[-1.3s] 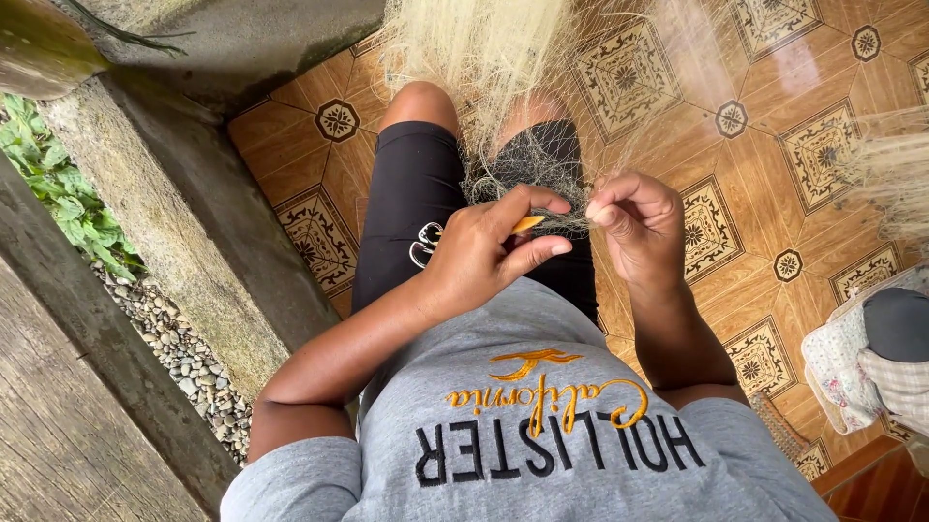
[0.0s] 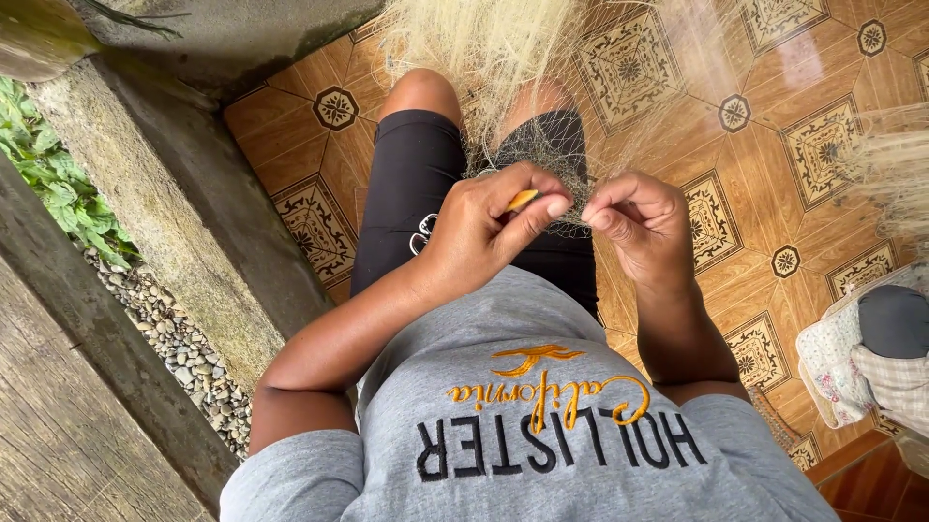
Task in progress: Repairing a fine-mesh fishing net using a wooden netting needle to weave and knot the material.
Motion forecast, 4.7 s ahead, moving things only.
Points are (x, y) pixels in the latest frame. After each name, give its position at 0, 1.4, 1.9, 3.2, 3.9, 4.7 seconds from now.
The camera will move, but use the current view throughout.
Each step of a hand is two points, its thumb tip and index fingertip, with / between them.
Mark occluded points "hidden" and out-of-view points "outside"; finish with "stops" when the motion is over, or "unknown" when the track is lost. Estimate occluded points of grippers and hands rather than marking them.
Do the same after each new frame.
yellow wooden netting needle: (520, 200) (514, 196) (516, 202) (535, 186) (530, 212) (510, 253)
pale fine-mesh fishing net: (501, 70) (504, 71) (504, 73) (506, 63) (538, 33) (535, 52)
left hand: (568, 199)/(570, 195) (569, 206)/(566, 197) (574, 209)/(572, 197) (579, 201)/(578, 194) (570, 223)/(569, 197) (571, 259)/(557, 259)
right hand: (590, 214)/(592, 210) (575, 204)/(581, 200) (574, 208)/(583, 204) (581, 205)/(582, 200) (594, 175)/(594, 173) (592, 191)/(589, 189)

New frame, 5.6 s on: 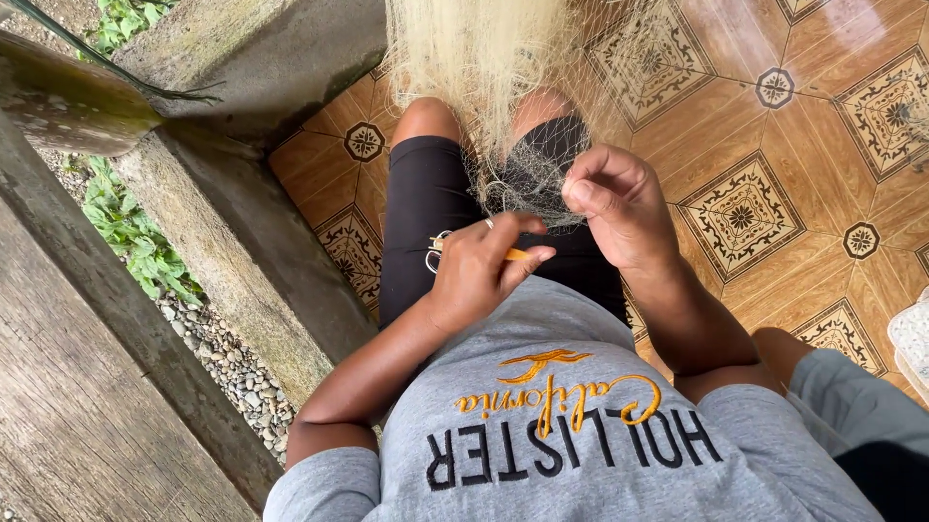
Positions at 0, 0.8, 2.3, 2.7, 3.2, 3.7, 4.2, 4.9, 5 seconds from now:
yellow wooden netting needle: (512, 254) (481, 226) (507, 238) (525, 231) (504, 231) (502, 212) (491, 211) (489, 228) (487, 229)
pale fine-mesh fishing net: (496, 84) (478, 96) (486, 100) (486, 103) (484, 104) stops
left hand: (550, 252)/(539, 237) (529, 205)/(529, 202) (542, 224)/(542, 221) (540, 217)/(546, 219) (548, 224)/(546, 219) (549, 210)/(545, 206) (540, 212)/(536, 208) (533, 238)/(528, 239) (533, 239)/(528, 240)
right hand: (572, 191)/(573, 189) (539, 203)/(543, 203) (544, 239)/(554, 232) (553, 235)/(558, 229) (558, 238)/(559, 230) (555, 234)/(554, 228) (562, 237)/(553, 227) (562, 215)/(544, 209) (561, 214)/(542, 205)

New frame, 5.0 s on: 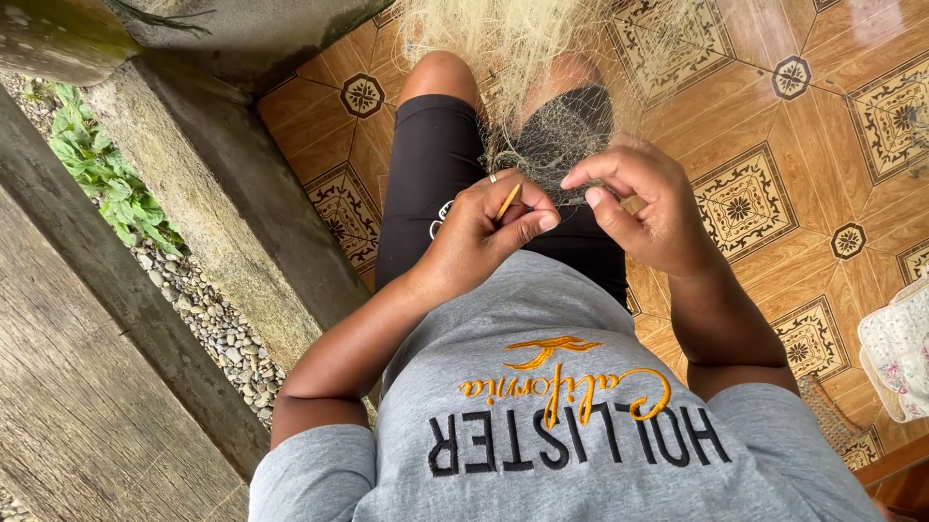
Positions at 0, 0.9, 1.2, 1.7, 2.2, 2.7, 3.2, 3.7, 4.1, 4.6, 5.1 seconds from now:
yellow wooden netting needle: (507, 203) (492, 166) (526, 207) (431, 143) (481, 112) (500, 102) (485, 90) (516, 63) (479, 28) (474, 18) (504, 107)
pale fine-mesh fishing net: (515, 70) (517, 64) (519, 63) (524, 59) (524, 46) (530, 31) (515, 35) (523, 28) (559, 27) (557, 21) (539, 16)
left hand: (556, 218)/(550, 219) (510, 174)/(540, 113) (528, 209)/(555, 156) (561, 160)/(581, 145) (573, 163)/(575, 146) (571, 155)/(547, 172) (561, 165)/(558, 185) (574, 165)/(551, 176) (548, 119)/(531, 157) (548, 114)/(529, 156) (575, 147)/(570, 145)
right hand: (588, 193)/(568, 182) (586, 172)/(580, 168) (585, 166)/(582, 162) (585, 171)/(589, 172) (582, 171)/(611, 191) (573, 184)/(579, 190) (578, 180)/(625, 200) (576, 178)/(624, 203) (567, 186)/(571, 190) (564, 183)/(560, 183) (571, 186)/(574, 187)

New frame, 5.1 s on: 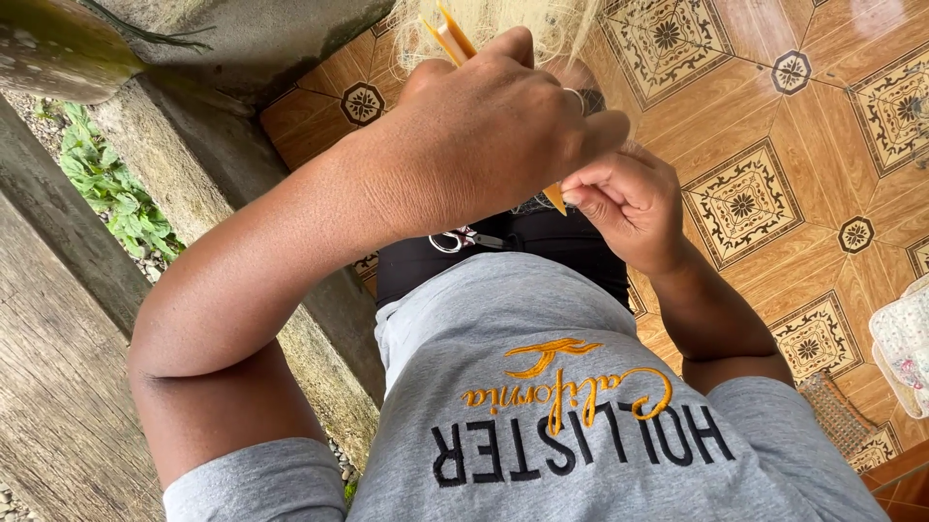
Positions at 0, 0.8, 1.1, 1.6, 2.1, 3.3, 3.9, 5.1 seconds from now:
yellow wooden netting needle: (498, 112) (520, 129) (584, 245) (504, 278) (508, 222) (500, 234) (485, 226) (500, 192)
pale fine-mesh fishing net: (530, 22) (522, 63) (515, 72) (516, 75) (512, 73) (510, 73) (506, 74) (501, 75)
left hand: (568, 149)/(564, 147) (608, 231)/(617, 224) (606, 352)/(599, 349) (525, 343)/(529, 319) (546, 225)/(535, 177) (544, 234)/(539, 203) (558, 220)/(563, 199) (534, 175)/(531, 173)
right hand: (567, 188)/(570, 189) (585, 181)/(586, 191) (586, 180)/(590, 188) (594, 165)/(588, 172) (577, 177)/(578, 174) (569, 188)/(572, 185) (562, 189)/(563, 183) (561, 210)/(559, 197)

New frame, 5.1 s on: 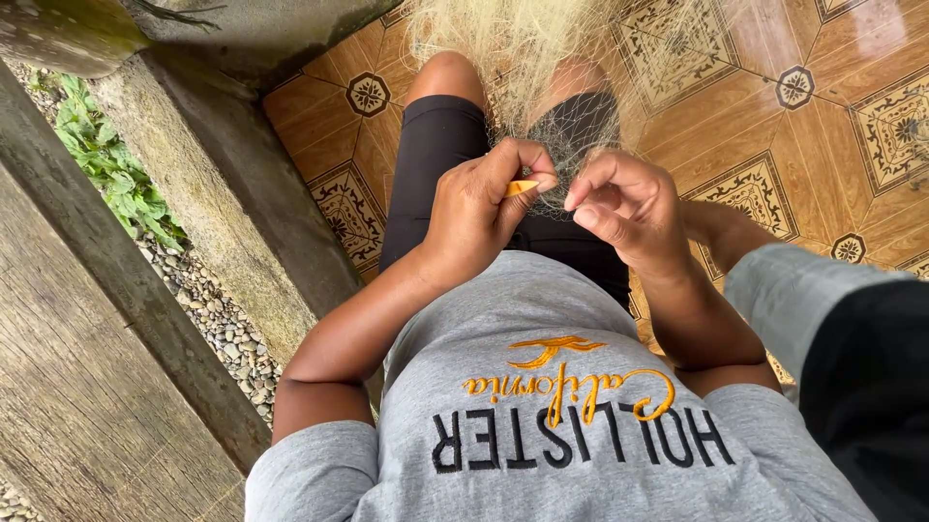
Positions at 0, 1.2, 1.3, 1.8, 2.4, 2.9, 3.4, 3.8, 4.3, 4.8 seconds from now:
yellow wooden netting needle: (515, 188) (495, 193) (498, 190) (517, 189) (524, 192) (528, 190) (552, 211) (510, 163) (558, 183) (546, 165)
pale fine-mesh fishing net: (523, 70) (534, 69) (533, 69) (530, 67) (532, 65) (529, 66) (532, 66) (535, 54) (540, 39) (545, 26)
left hand: (550, 173)/(548, 171) (527, 180)/(521, 181) (526, 178)/(520, 177) (533, 184)/(528, 183) (548, 186)/(544, 182) (552, 186)/(548, 180) (572, 197)/(554, 203) (537, 155)/(555, 146) (586, 177)/(584, 167) (582, 158)/(579, 162)
right hand: (574, 210)/(572, 197) (592, 194)/(599, 203) (584, 197)/(596, 206) (575, 168)/(592, 185) (597, 161)/(582, 161) (573, 175)/(576, 165) (594, 138)/(591, 144) (615, 141)/(616, 143) (603, 155)/(606, 157) (603, 162)/(596, 161)

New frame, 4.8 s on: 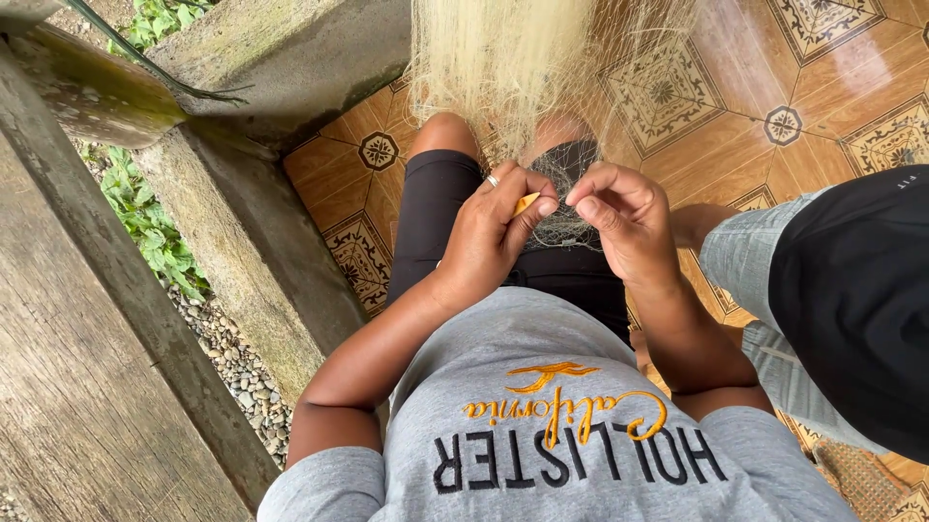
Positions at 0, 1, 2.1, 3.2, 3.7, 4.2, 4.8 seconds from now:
yellow wooden netting needle: (523, 204) (482, 201) (492, 185) (535, 264) (535, 260) (526, 274) (509, 266)
pale fine-mesh fishing net: (515, 90) (514, 102) (510, 118) stops
left hand: (554, 197)/(552, 201) (501, 193)/(527, 185) (514, 170)/(523, 181) (553, 257)/(556, 252) (548, 254)/(555, 251) (551, 255)/(526, 273) (537, 251)/(524, 266)
right hand: (578, 200)/(573, 200) (595, 185)/(589, 186) (610, 182)/(617, 179) (590, 202)/(579, 202) (568, 229)/(569, 217) (582, 198)/(578, 194) (581, 183)/(579, 179)

